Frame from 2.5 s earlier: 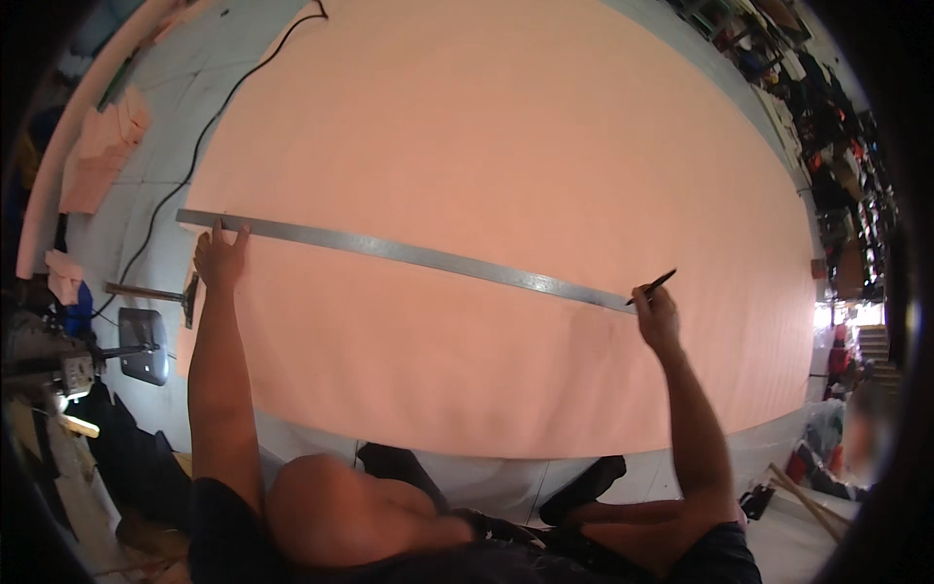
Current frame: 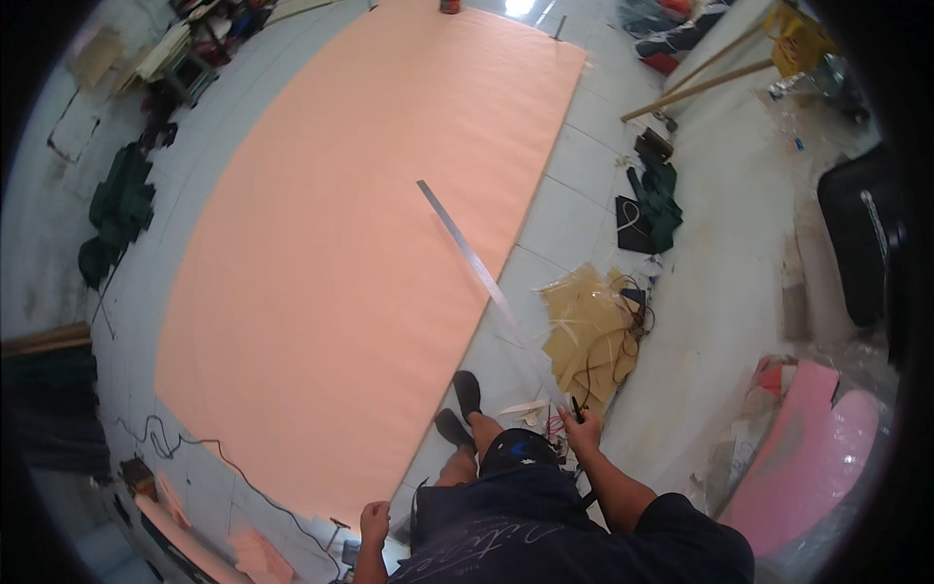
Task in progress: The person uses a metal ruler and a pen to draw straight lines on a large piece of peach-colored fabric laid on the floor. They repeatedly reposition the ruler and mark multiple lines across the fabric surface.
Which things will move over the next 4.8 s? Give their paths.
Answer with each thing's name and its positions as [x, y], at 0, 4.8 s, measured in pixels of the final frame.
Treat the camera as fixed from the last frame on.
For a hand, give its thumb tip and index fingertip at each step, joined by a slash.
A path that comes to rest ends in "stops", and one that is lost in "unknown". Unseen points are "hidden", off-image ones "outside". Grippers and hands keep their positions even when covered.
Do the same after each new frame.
long metal ruler: [489, 283] [616, 286]
black pen: [578, 412] [554, 412]
left hand: [386, 501]/[385, 503] [526, 431]/[514, 412]
right hand: [559, 407]/[569, 418] [547, 407]/[551, 408]

